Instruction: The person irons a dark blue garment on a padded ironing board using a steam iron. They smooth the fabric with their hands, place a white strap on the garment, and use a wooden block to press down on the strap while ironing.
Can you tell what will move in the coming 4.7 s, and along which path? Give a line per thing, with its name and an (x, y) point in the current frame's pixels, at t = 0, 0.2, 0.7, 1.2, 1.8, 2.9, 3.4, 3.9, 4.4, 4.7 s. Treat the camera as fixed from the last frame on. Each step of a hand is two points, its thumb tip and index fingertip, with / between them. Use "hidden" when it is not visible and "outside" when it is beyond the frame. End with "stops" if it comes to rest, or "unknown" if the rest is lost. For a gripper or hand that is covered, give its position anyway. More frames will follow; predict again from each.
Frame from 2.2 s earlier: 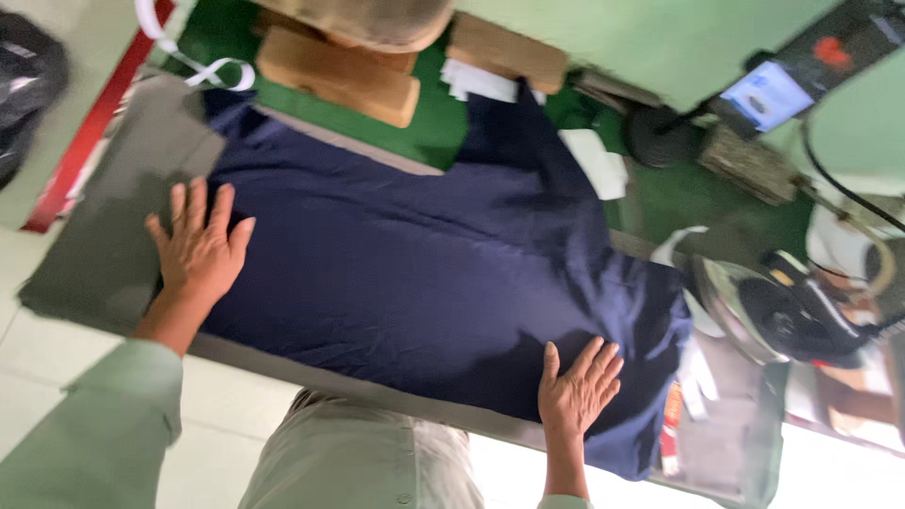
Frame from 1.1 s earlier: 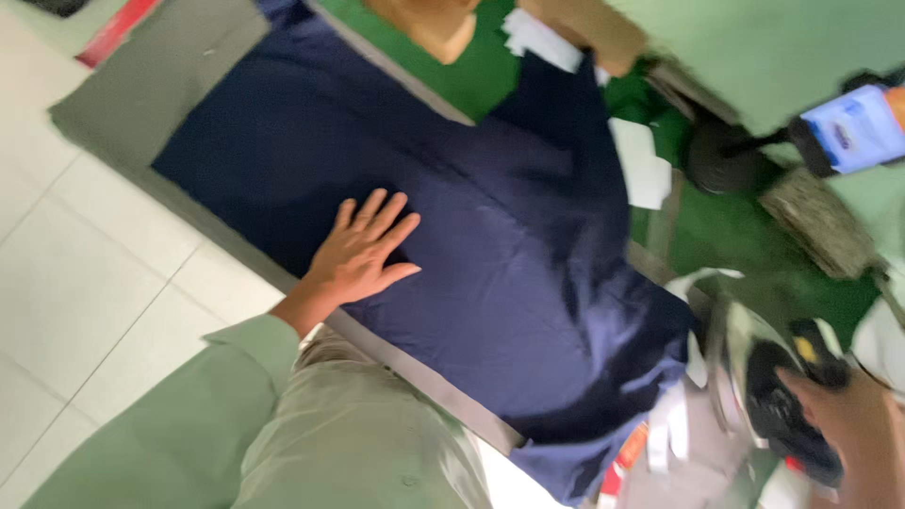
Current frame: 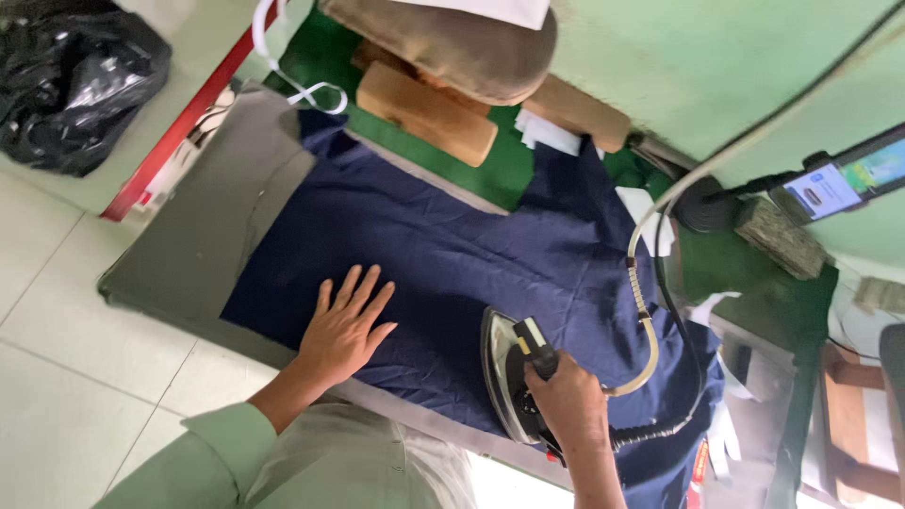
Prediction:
steam iron with black handle: (526, 382) (520, 380) (431, 358) (327, 268) (246, 326) (301, 294) (388, 345) (572, 369) (476, 395) (418, 370)
left hand: (394, 326)/(392, 285) (395, 325)/(393, 283) (326, 293)/(300, 251) (291, 311)/(259, 267) (133, 300)/(97, 274) (208, 333)/(185, 299) (304, 308)/(300, 269) (417, 303)/(407, 259) (327, 290)/(297, 248) (299, 289)/(273, 249)
right hand: (530, 364)/(551, 372) (507, 371)/(535, 371) (403, 344)/(440, 345) (284, 244)/(342, 237) (181, 336)/(248, 316) (240, 270)/(301, 263) (343, 322)/(390, 326) (586, 318)/(601, 348) (453, 391)/(492, 393) (364, 386)/(405, 368)

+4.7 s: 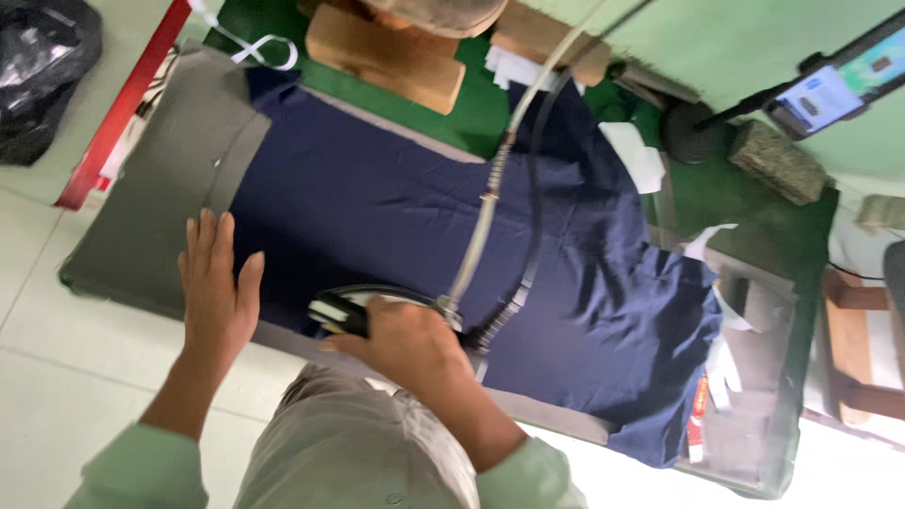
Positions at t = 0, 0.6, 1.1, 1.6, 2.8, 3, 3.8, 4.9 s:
steam iron with black handle: (389, 325) (421, 296) (491, 322) (533, 266) (375, 317) (358, 309) (296, 305) (545, 363)
left hand: (257, 254)/(226, 214) (337, 259)/(321, 209) (440, 274)/(434, 228) (443, 266)/(430, 216) (321, 336)/(313, 323) (398, 356)/(367, 315) (209, 320)/(184, 294) (419, 314)/(413, 265)
right hand: (331, 345)/(377, 325) (368, 300)/(410, 287) (477, 311)/(510, 311) (507, 244)/(545, 242) (337, 279)/(363, 306) (309, 277)/(349, 299) (208, 312)/(277, 292) (530, 336)/(561, 347)

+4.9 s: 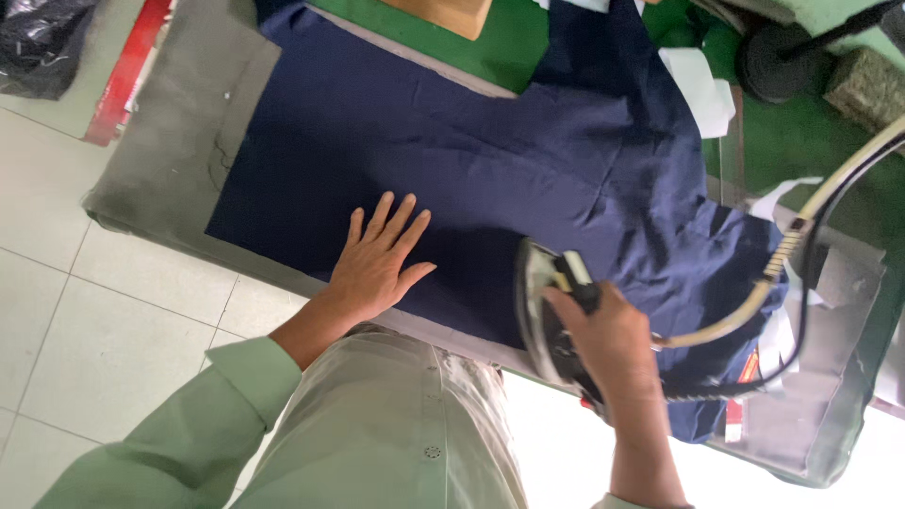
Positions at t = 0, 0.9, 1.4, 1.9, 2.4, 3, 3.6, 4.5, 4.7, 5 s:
steam iron with black handle: (568, 325) (535, 255) (541, 276) (541, 276) (541, 276) (489, 276) (246, 197) (509, 265) (572, 287) (637, 299)
white fabric strip with rounded ends: (775, 339) (775, 339) (780, 335) (889, 331) (347, 186) (456, 38) (495, 110) (495, 110) (505, 113) (504, 106)
white fabric strip with pointed end: (768, 205) (768, 205) (775, 279) (846, 296) (401, 107) (453, 22) (470, 69) stops
left hand: (433, 265)/(428, 214) (435, 189)/(433, 136) (386, 223)/(381, 193) (400, 245)/(403, 228) (336, 219)/(382, 201) (422, 94)/(427, 63) (122, 202)/(117, 184) (402, 149)/(406, 132) (429, 135)/(433, 117) (425, 116)/(419, 121)
right hand: (551, 295)/(587, 309) (501, 230)/(546, 234) (774, 322)/(808, 312) outside (359, 301)/(379, 289) (470, 269)/(503, 261) (164, 181)/(230, 176) (496, 227)/(533, 254) (576, 251)/(598, 283) (642, 261)/(663, 297)

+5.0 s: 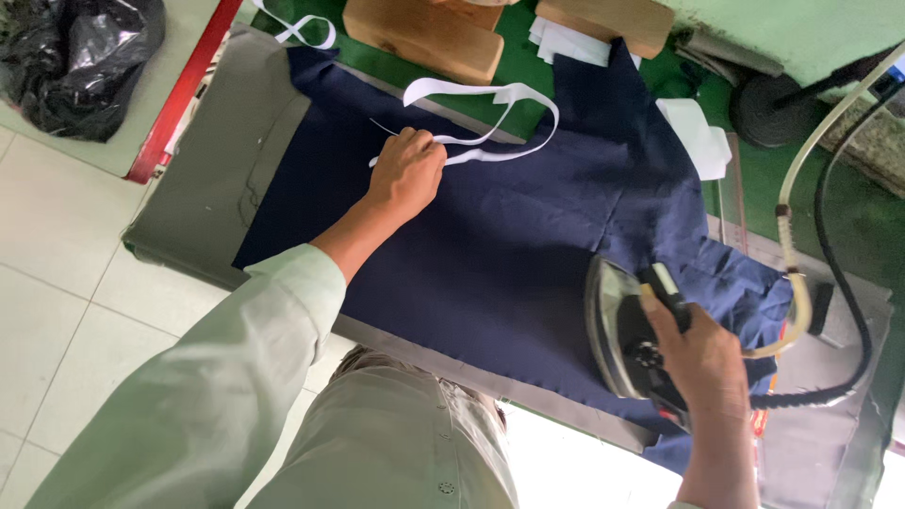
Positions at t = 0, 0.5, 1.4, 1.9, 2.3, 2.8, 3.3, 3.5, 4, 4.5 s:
steam iron with black handle: (648, 336) (669, 333) stops
white fabric strip with rounded ends: (516, 153) (483, 251) (406, 287) (425, 301) (420, 307) (414, 309) (416, 307) (403, 297) (401, 296) (396, 292)
left hand: (442, 161)/(436, 166) (467, 295)/(471, 281) (266, 256)/(286, 229) (303, 260)/(301, 252) (294, 266)/(289, 260) (286, 278)/(277, 264) (363, 327)/(333, 277) (349, 314)/(317, 265) (333, 307)/(300, 262) (413, 359)/(408, 304)
right hand: (651, 300)/(674, 334) (509, 295)/(484, 293) (588, 343)/(584, 331) (552, 359)/(555, 364) (543, 360)/(552, 368) (538, 355)/(561, 348) (419, 379)/(444, 327) (403, 373)/(428, 320) (400, 370)/(424, 319) (442, 378)/(484, 334)

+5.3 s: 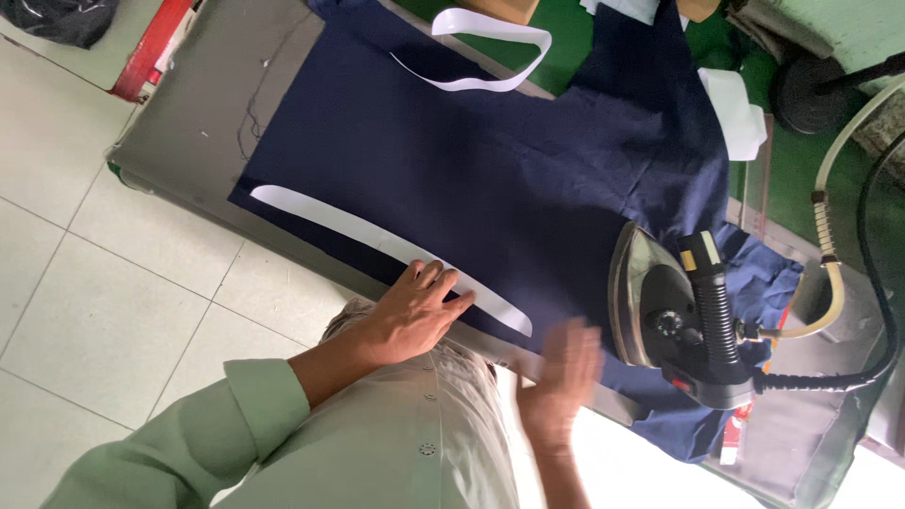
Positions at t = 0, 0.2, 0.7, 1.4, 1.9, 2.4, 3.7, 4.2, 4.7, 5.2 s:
steam iron with black handle: (679, 318) (671, 311) (611, 340) (522, 331) (481, 308) (466, 298) stops
white fabric strip with rounded ends: (396, 249) (394, 247) (393, 247) (368, 234) stops
left hand: (451, 306)/(463, 296) (444, 308)/(465, 296) (442, 310)/(463, 298) (423, 311)/(417, 256) (391, 288)/(373, 231) stops
right hand: (518, 348)/(562, 323) (685, 295)/(729, 291) (627, 328)/(631, 356) (500, 341)/(533, 336) (450, 309)/(490, 311) (431, 297)/(475, 304) stops

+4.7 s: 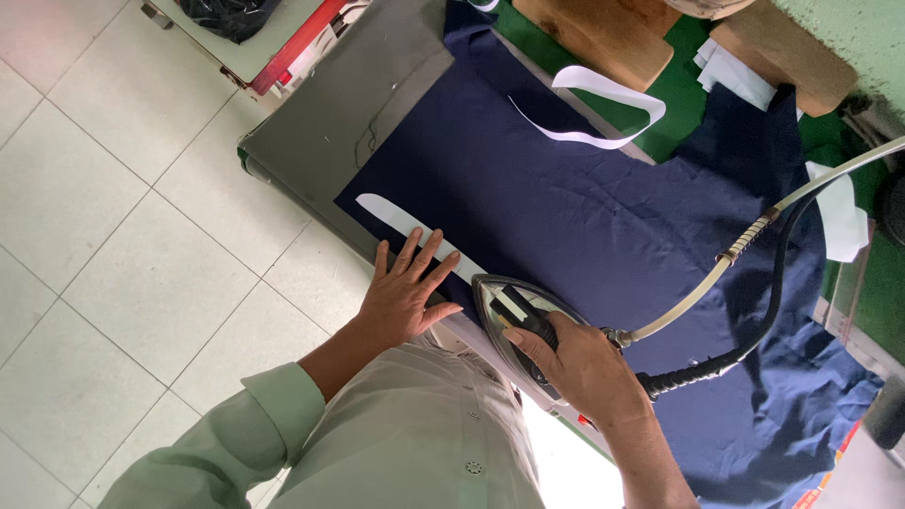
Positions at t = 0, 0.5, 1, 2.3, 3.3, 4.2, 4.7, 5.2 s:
steam iron with black handle: (534, 338) (536, 338) (593, 387) (480, 298) (426, 261) (445, 273) (527, 337) (558, 369)
left hand: (461, 310)/(458, 256) (461, 310)/(458, 256) (460, 310)/(458, 257) (421, 269)/(397, 215) (371, 229)/(353, 188) (405, 256)/(397, 213) (449, 277)/(425, 226) (453, 278)/(423, 223)
right hand: (514, 331)/(546, 346) (518, 333)/(549, 350) (584, 390)/(604, 395) (457, 284)/(497, 294) (398, 237)/(448, 256) (406, 254)/(455, 269) (501, 312)/(538, 324) (540, 350)/(570, 357)

